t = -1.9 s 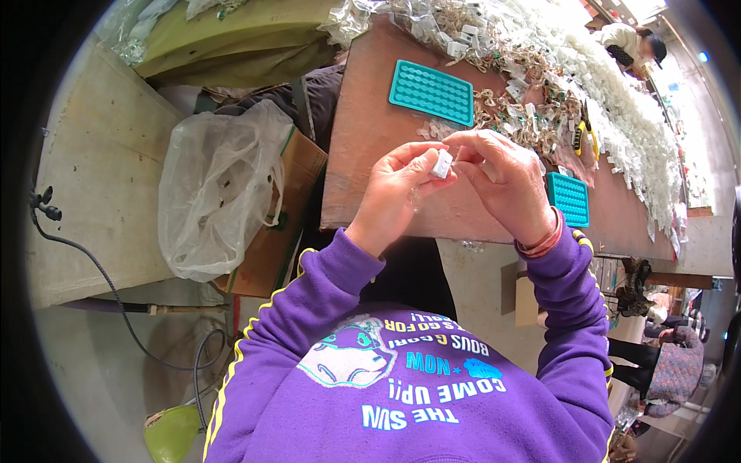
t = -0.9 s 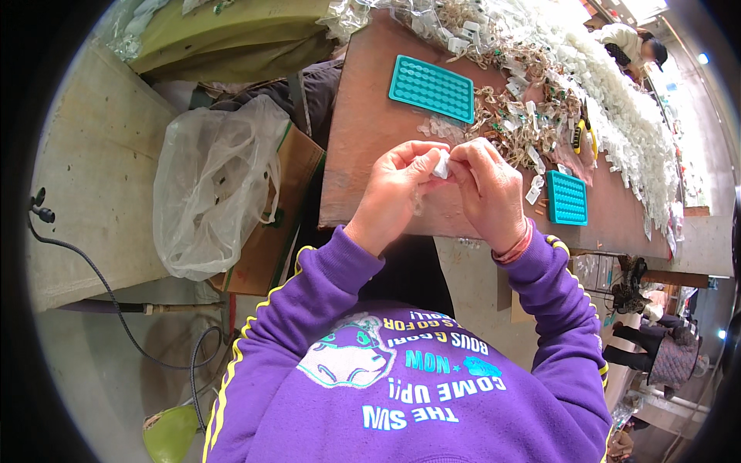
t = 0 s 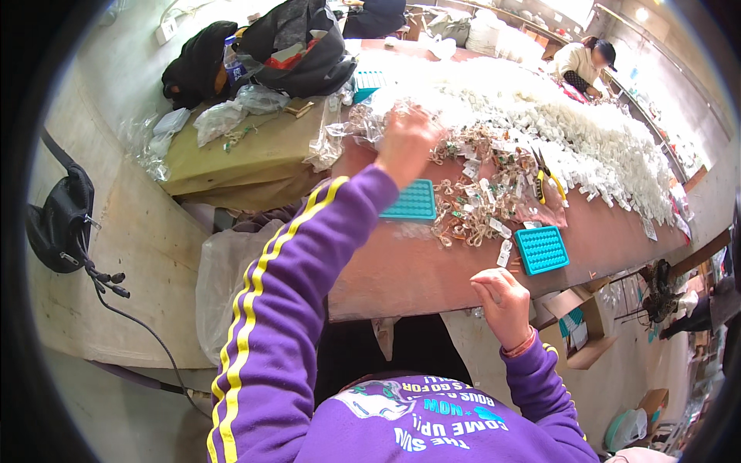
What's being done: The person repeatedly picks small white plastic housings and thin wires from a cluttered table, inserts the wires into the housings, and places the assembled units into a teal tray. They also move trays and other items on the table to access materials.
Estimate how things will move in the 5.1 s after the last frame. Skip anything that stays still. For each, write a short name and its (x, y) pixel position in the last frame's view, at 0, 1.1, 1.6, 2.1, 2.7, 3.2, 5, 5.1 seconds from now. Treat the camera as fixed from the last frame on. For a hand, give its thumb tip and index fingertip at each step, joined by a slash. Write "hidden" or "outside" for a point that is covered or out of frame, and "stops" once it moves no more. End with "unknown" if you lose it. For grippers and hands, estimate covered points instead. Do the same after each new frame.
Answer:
clear plastic bag of wired housings: (384, 123) (411, 126) (405, 125) (398, 130) (404, 112) (376, 123) (380, 131) (379, 132)
left hand: (425, 149)/(439, 135) (387, 137)/(361, 133) (390, 134)/(369, 136) (388, 133)/(373, 141) (351, 96)/(359, 100) (316, 63)/(315, 72) (319, 111)/(333, 90) (319, 114)/(333, 94)
right hand: (477, 284)/(479, 279) (452, 115)/(465, 109) (410, 162)/(427, 172) (403, 111)/(405, 115) (439, 75)/(446, 83) (434, 52)/(437, 62) (445, 60)/(445, 58) (446, 60)/(445, 57)

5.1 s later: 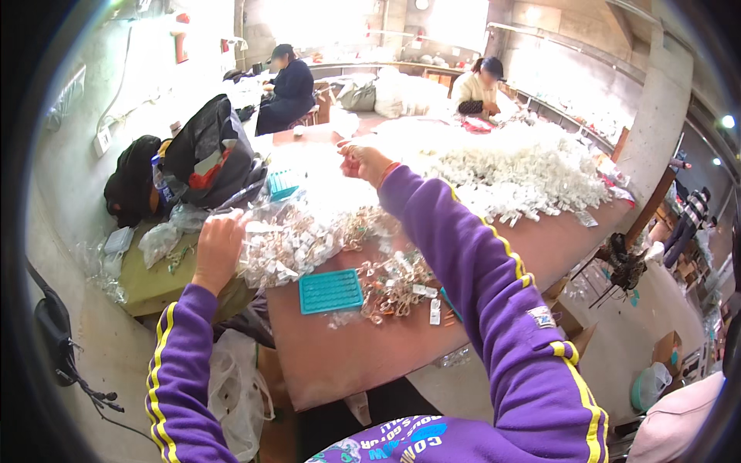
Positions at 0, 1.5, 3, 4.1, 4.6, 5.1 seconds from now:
clear plastic bag of wired housings: (292, 236) (306, 185) (474, 383) hidden (450, 358) (450, 358)
teal plastic tray: (331, 291) (331, 291) (331, 291) (331, 291) (324, 287) (353, 227)
left hand: (238, 231)/(244, 212) (224, 318)/(226, 314) (386, 355)/(393, 355) (414, 357)/(419, 356) (331, 354)/(335, 353) (326, 357)/(330, 356)
right hand: (338, 148)/(337, 145) (314, 138)/(312, 140) (494, 377)/(491, 376) (486, 388)/(482, 393) (335, 309)/(335, 300) (374, 217)/(373, 213)

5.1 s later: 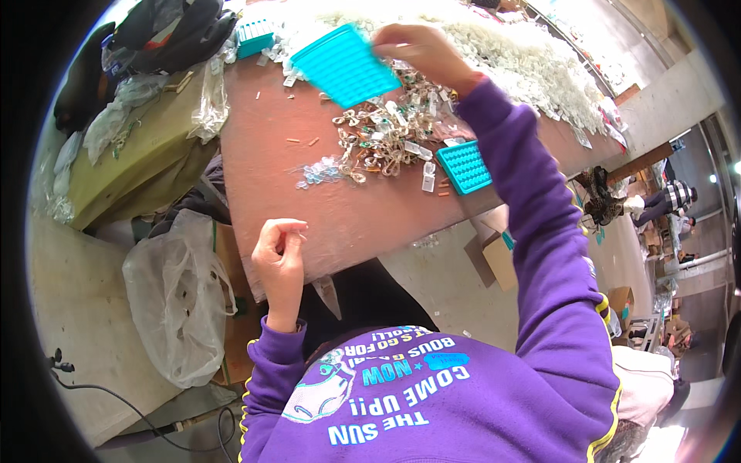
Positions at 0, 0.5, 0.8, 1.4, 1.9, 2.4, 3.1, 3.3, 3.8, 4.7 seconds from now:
teal plastic tray: (345, 66) (478, 164) (470, 166) (472, 165) (472, 165) (488, 173) (500, 153) stops
left hand: (296, 230)/(301, 229) (296, 230)/(303, 228) (300, 232)/(306, 233) (306, 232)/(313, 230) (302, 225)/(307, 223) (296, 227)/(302, 226) (287, 207)/(293, 199) (248, 111)/(253, 95) (255, 61)/(249, 55) (245, 43)/(240, 50)
right hand: (376, 55)/(373, 53) (496, 184)/(493, 180) (488, 189)/(482, 183) (466, 192)/(470, 172) (460, 193)/(470, 173) (474, 196)/(484, 183) (457, 100)/(453, 92) (327, 51)/(319, 57) (271, 36)/(271, 31) (261, 38)/(260, 38)

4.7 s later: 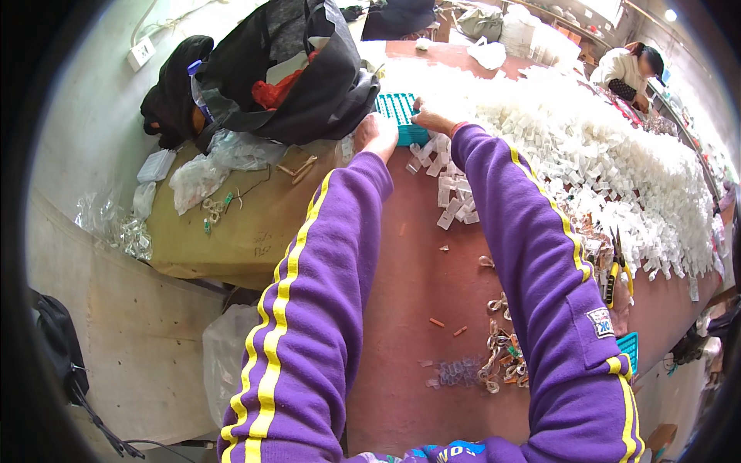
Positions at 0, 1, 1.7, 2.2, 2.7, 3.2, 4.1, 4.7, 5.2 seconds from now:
strip of clear tape: hidden hidden hidden hidden hidden hidden (409, 181) (409, 190) (396, 199)
left hand: (387, 119)/(379, 124) (391, 131)/(375, 130) (382, 130)/(371, 122) (414, 150)/(417, 136) (413, 170)/(404, 156) (417, 183)/(410, 178) (420, 198)/(413, 196) (412, 219)/(402, 212) (424, 265)/(416, 260)
right hand: (407, 115)/(404, 112) (403, 115)/(402, 114) (426, 104)/(437, 99) (430, 97)/(429, 109) (385, 127)/(382, 114) (383, 156)/(372, 115) (384, 153)/(365, 120) stops

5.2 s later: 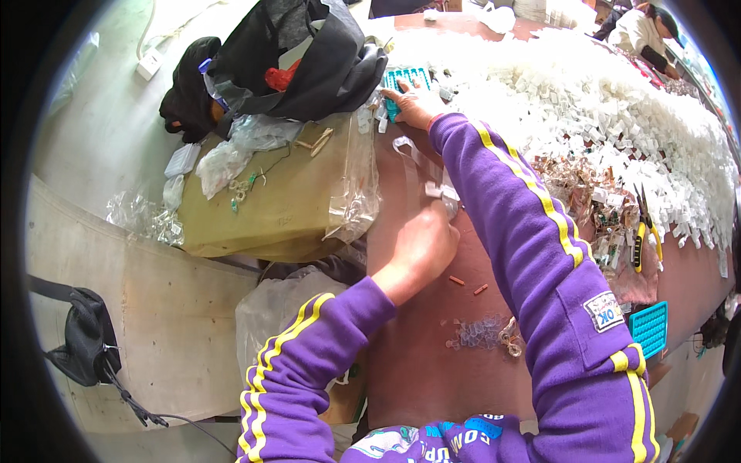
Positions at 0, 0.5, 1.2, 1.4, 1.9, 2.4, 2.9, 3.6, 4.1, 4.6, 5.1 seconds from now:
strip of clear tape: (412, 162) (407, 154) (370, 168) (413, 186) (573, 393) hidden hidden hidden hidden hidden hidden
left hand: (445, 226)/(437, 221) (419, 206)/(408, 204) (350, 54)/(360, 56) (402, 34)/(412, 37) (627, 194)/(622, 185) (524, 434)/(532, 431) (526, 433)/(540, 422) (475, 436)/(482, 420) (504, 455)/(521, 439) (435, 263)/(439, 233) (403, 98)/(385, 86)
right hand: (398, 120)/(380, 92) (403, 123)/(388, 90) (378, 110)/(373, 45) (426, 157)/(429, 73) (592, 358)/(570, 348) (546, 429)/(531, 422) (562, 419)/(557, 418) (598, 390)/(596, 391) (602, 402)/(597, 396) (623, 320)/(612, 310) (440, 89)/(435, 86)

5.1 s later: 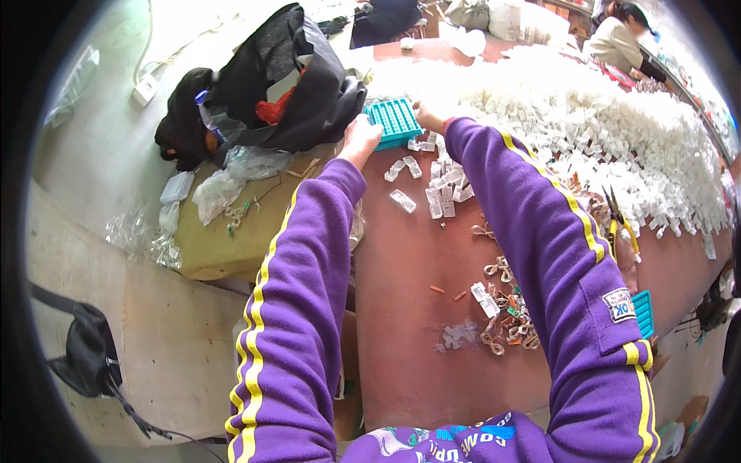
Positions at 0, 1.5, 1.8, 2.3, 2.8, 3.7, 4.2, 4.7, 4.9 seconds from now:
left hand: (382, 127)/(366, 117) (393, 119)/(377, 111) (393, 118)/(376, 110) (386, 116)/(375, 113) (396, 116)/(383, 112) (410, 136)/(392, 113) (401, 134)/(386, 107) stops
right hand: (416, 117)/(412, 114) (442, 147)/(441, 146) (407, 114)/(404, 118) (402, 131)/(401, 138) (395, 129)/(397, 135) (402, 120)/(397, 132) (397, 122)/(399, 142) (395, 126)/(402, 141) (392, 127)/(402, 142)

